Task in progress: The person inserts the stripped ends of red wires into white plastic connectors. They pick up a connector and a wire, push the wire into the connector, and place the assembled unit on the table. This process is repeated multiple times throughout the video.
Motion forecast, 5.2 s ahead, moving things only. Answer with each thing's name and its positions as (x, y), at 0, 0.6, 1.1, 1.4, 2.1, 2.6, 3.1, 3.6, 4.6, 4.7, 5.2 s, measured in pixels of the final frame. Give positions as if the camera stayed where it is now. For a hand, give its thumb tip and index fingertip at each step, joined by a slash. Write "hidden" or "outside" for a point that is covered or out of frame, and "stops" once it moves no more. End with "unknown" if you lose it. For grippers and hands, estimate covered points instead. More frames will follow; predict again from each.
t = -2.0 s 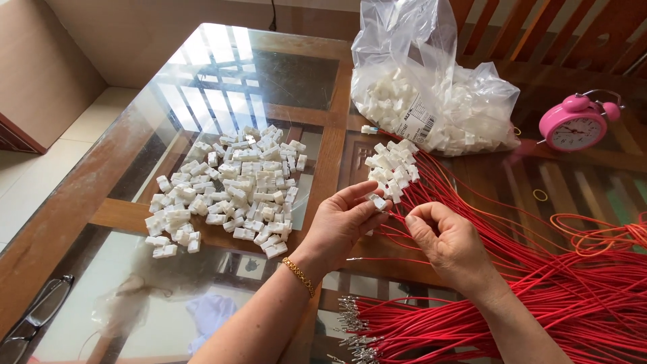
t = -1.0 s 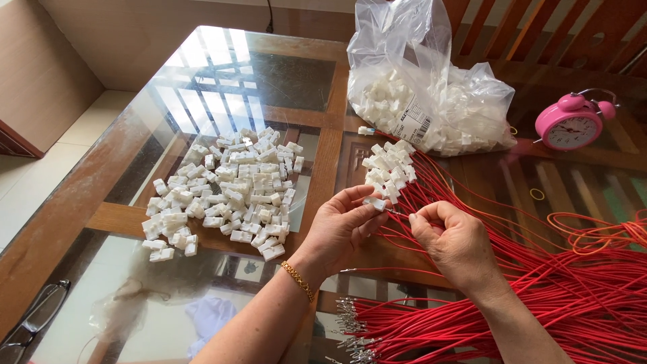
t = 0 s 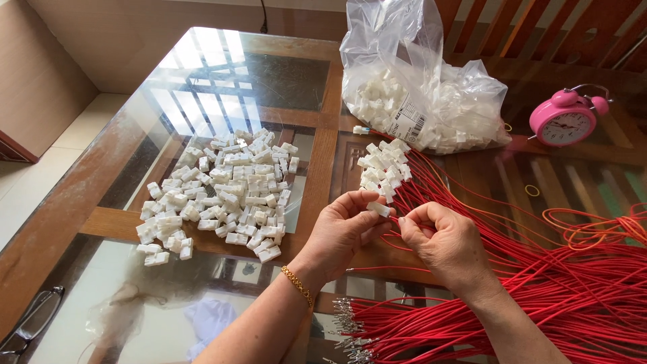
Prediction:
white plastic connector: (379, 209) (380, 210) (382, 211) (383, 210) (386, 213) (366, 228) (355, 233) (355, 233) hidden hidden hidden
red wire with metal tip: (397, 217) (396, 218) (399, 217) (399, 216) (400, 217) (376, 227) hidden hidden hidden hidden hidden
red wire with metal tip: hidden hidden hidden hidden hidden hidden hidden (377, 229) (405, 211) (399, 214) (401, 208)
left hand: (380, 211)/(380, 193) (381, 211)/(379, 195) (383, 213)/(386, 192) (382, 214)/(382, 195) (386, 216)/(389, 199) (374, 208)/(373, 199) (315, 184)/(322, 175) (301, 199)/(282, 199) (359, 196)/(364, 190) (359, 198)/(363, 191) (372, 211)/(378, 189)
right hand: (401, 227)/(404, 228) (401, 228)/(402, 227) (403, 228)/(405, 227) (403, 227)/(406, 227) (399, 227)/(401, 226) (368, 251)/(372, 243) (373, 248)/(376, 245) (382, 233)/(385, 231) (413, 214)/(410, 223) (409, 217)/(407, 226) (408, 214)/(407, 217)

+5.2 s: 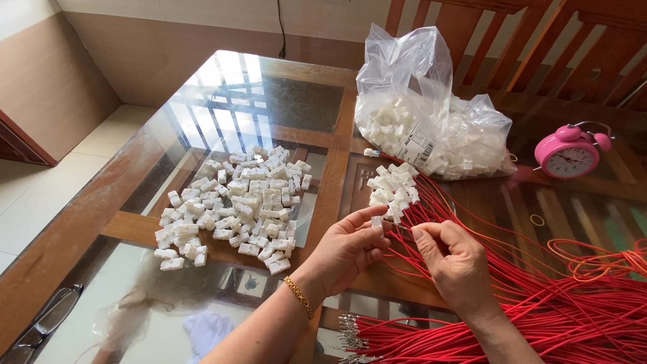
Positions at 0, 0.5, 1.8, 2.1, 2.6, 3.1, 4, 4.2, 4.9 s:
white plastic connector: (377, 222) (390, 226) (389, 230) (392, 232) stops
left hand: (381, 230)/(387, 209) (387, 227)/(392, 220) (384, 227)/(391, 220) (387, 228)/(391, 222) (387, 230)/(391, 221) (385, 227)/(390, 221) (385, 226)/(387, 223) stops
right hand: (416, 235)/(414, 237) (425, 230)/(418, 228) (414, 235)/(418, 247) (410, 239)/(416, 249) stops

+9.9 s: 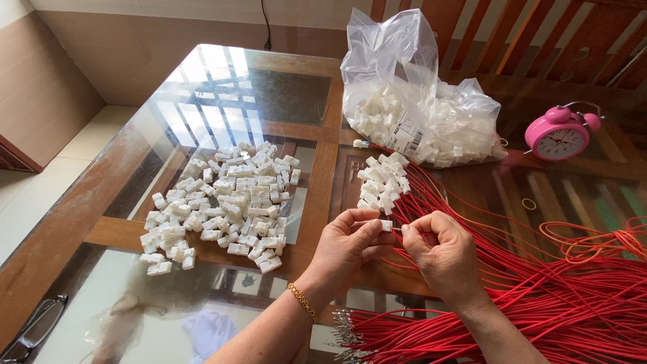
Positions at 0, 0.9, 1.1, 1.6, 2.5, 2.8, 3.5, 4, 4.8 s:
white plastic connector: (385, 225) (387, 227) (387, 227) (388, 225) (354, 250) (354, 250) (354, 250) hidden hidden
red wire with metal tip: hidden hidden hidden hidden hidden (394, 315) (389, 281) (397, 271) (401, 227)
small bunch of red wires: hidden hidden hidden hidden hidden hidden (399, 268) (416, 250) (426, 222)
left hand: (379, 222)/(377, 217) (382, 225)/(379, 220) (382, 225)/(379, 220) (381, 224)/(379, 218) (291, 226)/(293, 221) (279, 252)/(276, 248) (318, 252)/(317, 246) (378, 256)/(386, 268) (349, 242)/(362, 209)
right hand: (405, 227)/(413, 243) (401, 231)/(406, 244) (399, 231)/(404, 242) (402, 230)/(405, 238) (389, 303)/(391, 294) (384, 325)/(388, 312) (406, 292)/(402, 295) (397, 264)/(394, 265) (404, 227)/(408, 228)

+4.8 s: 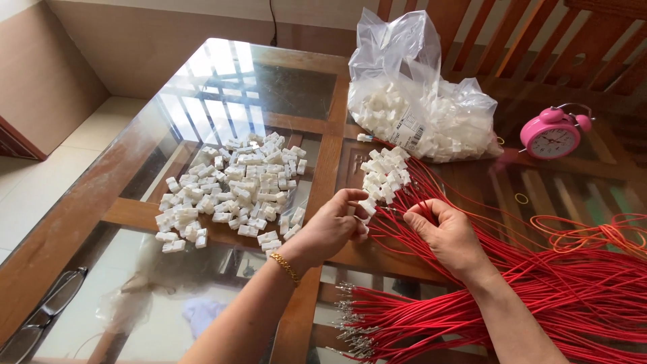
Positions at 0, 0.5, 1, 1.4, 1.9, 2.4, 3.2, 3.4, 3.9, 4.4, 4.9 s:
white plastic connector: hidden (371, 215) (373, 214) (371, 211) (381, 212) (384, 211) (387, 216) (389, 215) (390, 218) (388, 216) (375, 211)
red wire with metal tip: (400, 213) (402, 217) (402, 220) (397, 227) (400, 220) (401, 220) (398, 222) (398, 221) (399, 222) (399, 221) (393, 220)
left hand: (352, 226)/(365, 197) (385, 226)/(384, 204) (392, 224)/(389, 203) (369, 197)/(377, 195) (374, 204)/(373, 200) (376, 205)/(372, 201) (383, 211)/(379, 204) (385, 211)/(380, 204) (387, 214)/(382, 207) (384, 214)/(379, 205) (378, 214)/(373, 201)
right hand: (404, 213)/(407, 215) (408, 215)/(408, 226) (410, 219)/(410, 226) (400, 228)/(403, 232) (406, 223)/(408, 230) (406, 224)/(409, 230) (401, 226)/(404, 230) (401, 226)/(404, 231) (399, 224)/(401, 228) (401, 221)/(402, 227) (416, 207)/(408, 208)

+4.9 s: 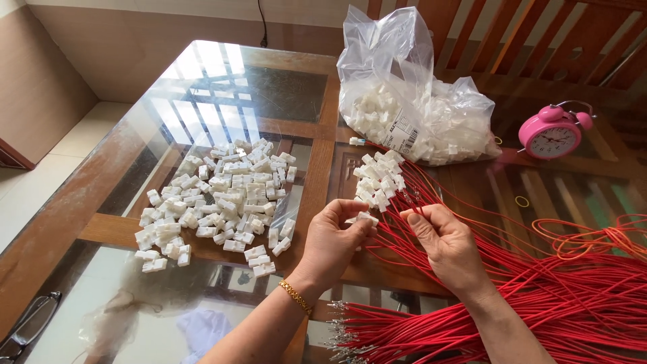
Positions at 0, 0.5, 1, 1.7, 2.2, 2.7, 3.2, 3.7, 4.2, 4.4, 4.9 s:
white plastic connector: (368, 219) hidden hidden hidden (350, 246) (350, 246) hidden hidden hidden hidden hidden
white plastic connector: (287, 227) (287, 227) (287, 227) (287, 227) (316, 227) (347, 225) (380, 224) (376, 225) (379, 228) stops
red wire with metal tip: (387, 230) (384, 240) (384, 239) (384, 244) hidden hidden hidden hidden hidden hidden hidden
small bunch of red wires: (417, 211) (396, 228) (400, 222) (403, 223) (402, 221) (412, 220) (433, 218) (429, 220) stops
left hand: (370, 223)/(366, 209) (383, 221)/(385, 219) (379, 217)/(377, 212) (383, 223)/(384, 223) (305, 210)/(299, 197) (282, 222)/(289, 229) (383, 236)/(385, 206) (380, 236)/(379, 203) (381, 239)/(379, 204) (384, 239)/(380, 204) (385, 237)/(382, 219)
right hand: (411, 217)/(402, 216) (392, 236)/(384, 236) (397, 228)/(389, 224) (399, 230)/(398, 227) (396, 229)/(392, 232) (401, 227)/(404, 243) (414, 232)/(415, 237) (408, 237)/(410, 240) stops

